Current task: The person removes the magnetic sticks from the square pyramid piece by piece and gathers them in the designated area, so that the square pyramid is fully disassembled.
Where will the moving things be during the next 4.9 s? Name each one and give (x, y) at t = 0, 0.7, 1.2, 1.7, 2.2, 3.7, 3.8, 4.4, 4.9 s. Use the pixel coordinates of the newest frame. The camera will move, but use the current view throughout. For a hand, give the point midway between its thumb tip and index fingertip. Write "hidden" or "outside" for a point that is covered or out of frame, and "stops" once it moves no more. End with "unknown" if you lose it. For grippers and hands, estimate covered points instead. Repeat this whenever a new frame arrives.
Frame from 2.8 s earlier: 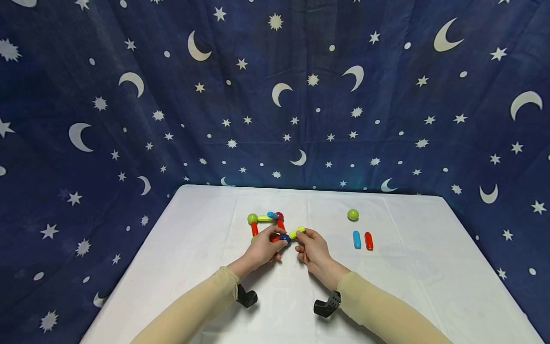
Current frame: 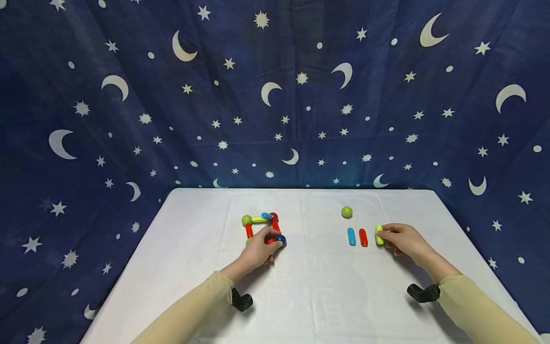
light blue magnetic stick: (266, 216) (266, 216) (266, 216) (276, 225) (281, 228) (295, 225) (295, 225) (291, 227) (290, 225)
red magnetic ball: (274, 217) (274, 217) (274, 217) (285, 227) hidden (283, 230) (282, 231) stops
yellow magnetic stick: (259, 220) (259, 220) (259, 220) (268, 224) hidden (273, 222) (274, 223) hidden hidden
magnetic stick and ball structure: (263, 230) (263, 230) (263, 231) (269, 237) (272, 239) (267, 232) (266, 232) (259, 229) (259, 229)
left hand: (283, 240) (283, 240) (283, 240) (284, 254) (279, 260) (272, 237) (275, 230) (281, 232) (281, 232)
right hand: (382, 233) (378, 235) (381, 232) (345, 212) (285, 225) (297, 225) stops

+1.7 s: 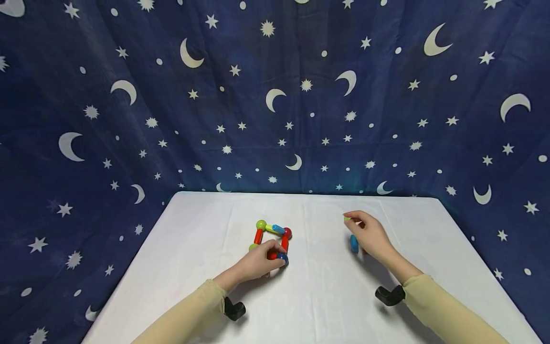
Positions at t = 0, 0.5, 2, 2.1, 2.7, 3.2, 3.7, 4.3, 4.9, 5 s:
light blue magnetic stick: (278, 229) (283, 233) (298, 230) (297, 230) (294, 232) (292, 230) (294, 230) (344, 218) (396, 246) (394, 245)
red magnetic ball: (287, 232) hidden (286, 235) (284, 235) (282, 236) (281, 236) (282, 236) (282, 239) (284, 248) (284, 248)
yellow magnetic stick: (271, 228) hidden (276, 227) (277, 228) hidden hidden hidden hidden (280, 233) (281, 233)
magnetic stick and ball structure: (272, 242) (274, 243) (269, 236) (269, 237) (262, 233) (261, 233) (262, 234) (262, 235) (268, 239) (268, 239)
left hand: (286, 259) (281, 265) (274, 242) (277, 235) (284, 237) (283, 237) (284, 237) (284, 240) (286, 249) (286, 249)
right hand: (348, 218) (288, 230) (300, 230) (299, 230) (296, 231) (296, 229) (297, 229) (349, 217) (401, 243) (400, 244)

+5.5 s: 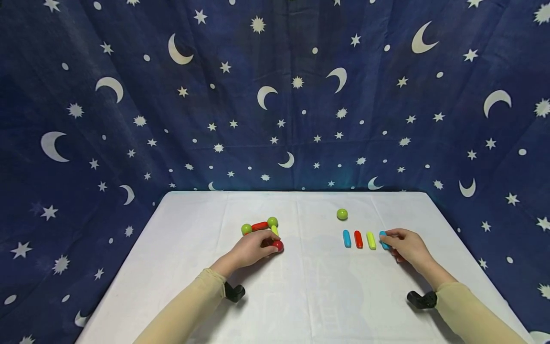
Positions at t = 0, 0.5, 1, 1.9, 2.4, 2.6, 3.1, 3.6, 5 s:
red magnetic ball: (278, 246) (278, 247) (278, 246) (282, 247) (281, 245) (282, 244) (282, 243) (284, 242) (289, 238)
left hand: (280, 246) (280, 247) (280, 247) (278, 251) (277, 251) (278, 250) (277, 250) (277, 249) (272, 266)
right hand: (387, 237) (387, 238) (389, 237) (312, 232) (285, 249) (285, 247) (285, 246) (285, 245) (292, 240)

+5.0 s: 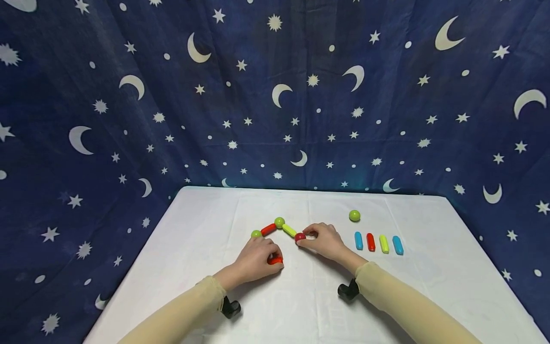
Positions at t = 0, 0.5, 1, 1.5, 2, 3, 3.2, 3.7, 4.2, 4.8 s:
red magnetic ball: (300, 238) (301, 234) (300, 231) (300, 231) (299, 232) (299, 232) (299, 232) (304, 226) (361, 201) (369, 216)
magnetic stick and ball structure: (272, 242) (267, 250) stops
left hand: (282, 265) (286, 252) (296, 233) (296, 233) (295, 233) (295, 233) (295, 235) (295, 236) (287, 234) (287, 234)
right hand: (303, 239) (303, 236) (303, 232) (302, 234) (302, 235) (302, 235) (302, 235) (307, 228) (364, 203) (373, 216)

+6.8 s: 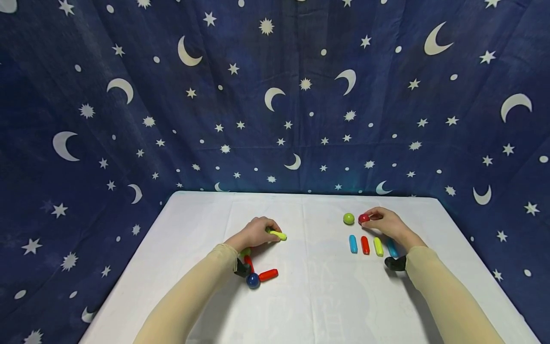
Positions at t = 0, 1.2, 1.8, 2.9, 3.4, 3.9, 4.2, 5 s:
yellow magnetic stick: (278, 234) (279, 234) (278, 235) (292, 244) stops
left hand: (281, 238) (281, 238) (271, 233) (287, 241) stops
right hand: (367, 221) (366, 220) (366, 198) (296, 249) stops

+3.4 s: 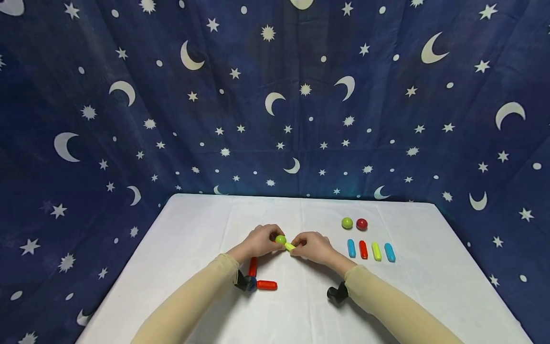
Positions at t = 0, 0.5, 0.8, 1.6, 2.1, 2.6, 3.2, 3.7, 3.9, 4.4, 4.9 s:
yellow magnetic stick: (290, 247) (290, 247) (290, 247) (291, 246) (319, 232) (401, 240) (403, 251) stops
right hand: (292, 251) (292, 250) (292, 250) (294, 250) (322, 231) (402, 237) (407, 249) (409, 250) (409, 250) (408, 249) (410, 236)

